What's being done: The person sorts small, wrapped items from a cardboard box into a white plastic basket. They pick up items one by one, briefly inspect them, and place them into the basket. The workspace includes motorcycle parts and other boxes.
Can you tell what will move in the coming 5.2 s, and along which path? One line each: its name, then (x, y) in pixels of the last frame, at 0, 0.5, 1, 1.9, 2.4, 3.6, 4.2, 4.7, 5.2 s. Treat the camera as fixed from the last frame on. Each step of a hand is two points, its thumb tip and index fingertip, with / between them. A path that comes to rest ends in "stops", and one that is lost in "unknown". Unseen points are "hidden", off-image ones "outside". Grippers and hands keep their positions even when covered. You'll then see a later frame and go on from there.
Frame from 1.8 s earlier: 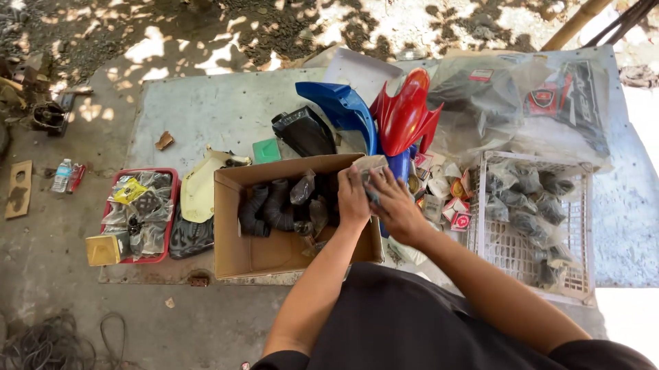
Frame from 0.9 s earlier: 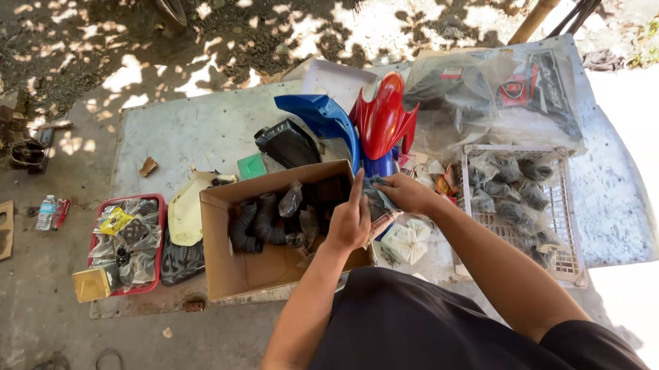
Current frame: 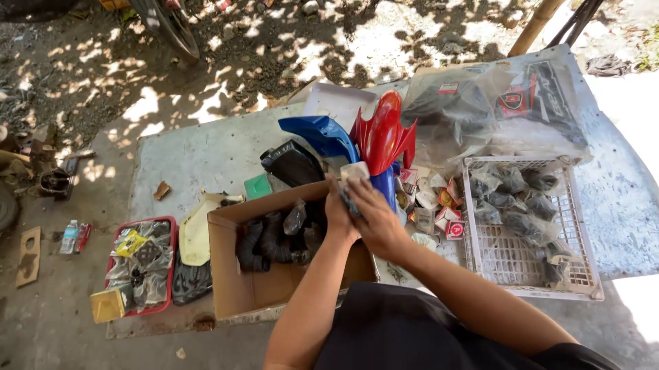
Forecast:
blue-grey cleaning rag: (349, 199) (367, 165) (375, 174) (361, 166) (371, 176) (370, 220) (375, 194) (375, 200) (372, 200)
plastic-wrapped black rubber part: (354, 178) (354, 204) (351, 203) (346, 211) (368, 228) (349, 204) (356, 212) (359, 219) (357, 219)
left hand: (331, 171)/(354, 181) (325, 165)/(330, 170) (331, 174)/(347, 174) (327, 181)/(341, 198) (357, 191)/(373, 197) (364, 210)/(367, 199) (363, 201)/(359, 207) (372, 209)/(365, 213) (370, 206)/(364, 208)
right hand: (353, 213)/(344, 186) (369, 171)/(360, 150) (375, 151)/(370, 157) (363, 168)/(356, 168) (374, 175)/(368, 180) (382, 235)/(367, 227) (387, 195)/(400, 183) (378, 207)/(372, 191) (373, 223)/(373, 197)

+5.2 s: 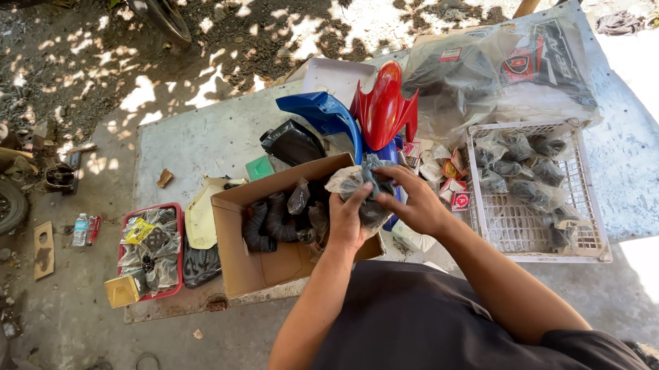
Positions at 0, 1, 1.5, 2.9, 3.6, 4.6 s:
blue-grey cleaning rag: (375, 174) (389, 180) (382, 161) (355, 181) (373, 160) (377, 177)
plastic-wrapped black rubber part: (359, 194) (371, 207) (355, 181) (342, 176) (334, 171) (356, 180)
left hand: (372, 180)/(366, 182) (367, 188)/(373, 186) (333, 150)/(348, 165) (323, 160)/(332, 159) (305, 151)/(314, 157) (322, 155)/(329, 152)
right hand: (376, 197)/(376, 170) (396, 180)/(391, 171) (390, 159)/(389, 154) (365, 186)/(361, 179) (387, 159)/(377, 150) (378, 177)/(369, 171)

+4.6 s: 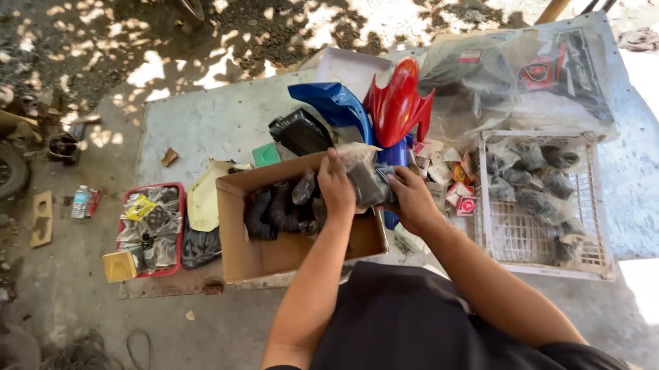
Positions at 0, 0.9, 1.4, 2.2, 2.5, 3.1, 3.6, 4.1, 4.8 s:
blue-grey cleaning rag: (386, 177) (352, 193) (379, 171) (386, 155) (360, 175) (394, 160) (376, 180) (370, 183) (364, 194)
plastic-wrapped black rubber part: (364, 178) (362, 178) (363, 193) (355, 197) (357, 199) (357, 200) (344, 188) (354, 200) (351, 193)
left hand: (332, 151)/(338, 147) (336, 168)/(355, 191) (385, 198)/(352, 153) (378, 207)/(358, 180) (375, 198)/(353, 169) (357, 219)/(359, 186) (335, 176)/(350, 177) (344, 185)/(354, 184) (342, 181)/(352, 188)
right hand: (388, 177)/(379, 170) (364, 193)/(352, 185) (382, 175)/(379, 165) (391, 149)/(391, 139) (375, 170)/(360, 163) (404, 160)/(396, 147) (385, 180)/(377, 167) (384, 177)/(371, 170) (375, 192)/(369, 177)

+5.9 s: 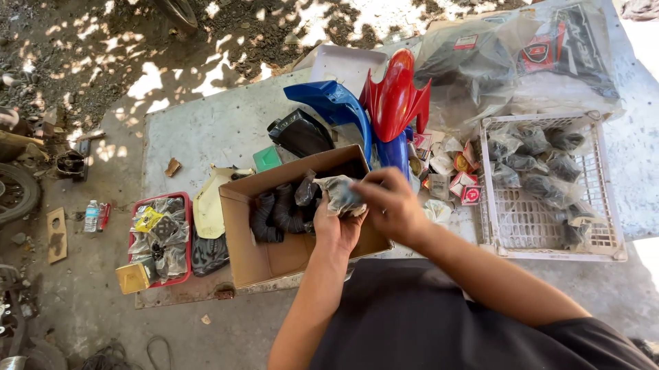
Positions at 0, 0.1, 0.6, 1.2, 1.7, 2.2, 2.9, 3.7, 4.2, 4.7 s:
blue-grey cleaning rag: (349, 194) (347, 206) (344, 213) (347, 222) (343, 196) (374, 190) (569, 242) (563, 230) (408, 182) (339, 190)
plastic-wrapped black rubber part: (341, 196) (342, 190) (337, 196) (333, 216) (329, 186) stops
plastic-wrapped black rubber part: (581, 214) (581, 214) (581, 214) (581, 214) (581, 214) (581, 214) (581, 214) (574, 212) (417, 172) (344, 192)
left hand: (323, 187)/(340, 188) (327, 188)/(343, 191) (322, 192)/(334, 193) (335, 216)/(327, 220) (314, 197)/(301, 194) (369, 182)/(371, 177) (551, 238)/(544, 234) (586, 191)/(575, 209) (412, 148)/(428, 157) (311, 174)/(341, 173)
right hand: (367, 192)/(350, 186) (357, 210)/(340, 210) (361, 213)/(341, 216) (348, 213)/(347, 214) (343, 193)/(343, 193) (368, 186)/(371, 180) (568, 238)/(576, 238) (563, 237)/(567, 225) (419, 179)/(406, 173) (350, 184)/(343, 184)

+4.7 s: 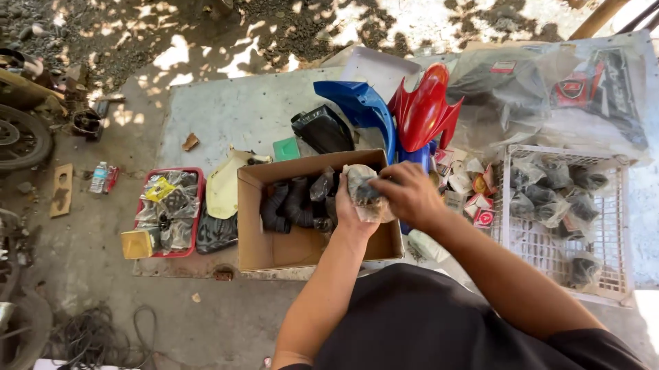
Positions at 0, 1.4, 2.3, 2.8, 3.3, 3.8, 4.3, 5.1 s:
blue-grey cleaning rag: (369, 190) (413, 175) (420, 180) (396, 214) (407, 199) (411, 198) (396, 204) (399, 196)
plastic-wrapped black rubber part: (366, 193) (352, 176) (395, 195) (400, 195) (401, 205) (399, 205) (393, 200) (393, 202)
left hand: (336, 170)/(367, 174) (345, 150)/(353, 152) (391, 206)/(393, 176) (404, 221)/(409, 187) (398, 213)/(405, 186) (397, 222)/(402, 192) (399, 218)/(401, 191) (391, 217)/(396, 185)
right hand: (381, 186)/(372, 185) (422, 181)/(409, 171) (437, 183)/(418, 173) (409, 212)/(388, 211) (426, 195)/(408, 189) (431, 193)/(415, 184) (410, 200)/(393, 190) (419, 198)/(396, 188)

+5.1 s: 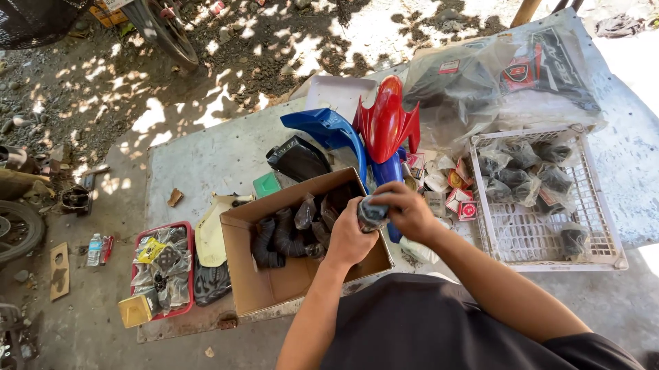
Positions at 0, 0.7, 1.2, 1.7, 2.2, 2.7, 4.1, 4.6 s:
blue-grey cleaning rag: (374, 210) (369, 210) (385, 200) (382, 192) (367, 221) (388, 197) (358, 208) (333, 225)
plastic-wrapped black rubber part: (370, 216) (367, 207) (375, 210) (369, 207) (369, 202) (371, 208) (346, 213) (332, 207)
left hand: (370, 231)/(368, 199) (372, 226)/(370, 194) (376, 228)/(374, 194) (371, 223)/(368, 190) (373, 223)/(374, 193) (368, 224)/(367, 191) (344, 201)/(338, 191) (323, 209)/(321, 198)
right hand: (393, 208)/(368, 202) (386, 211)/(361, 207) (403, 199)/(382, 191) (400, 192)/(379, 184) (380, 223)/(355, 220) (400, 195)/(385, 185) (371, 209)/(352, 199) (347, 228)/(325, 224)

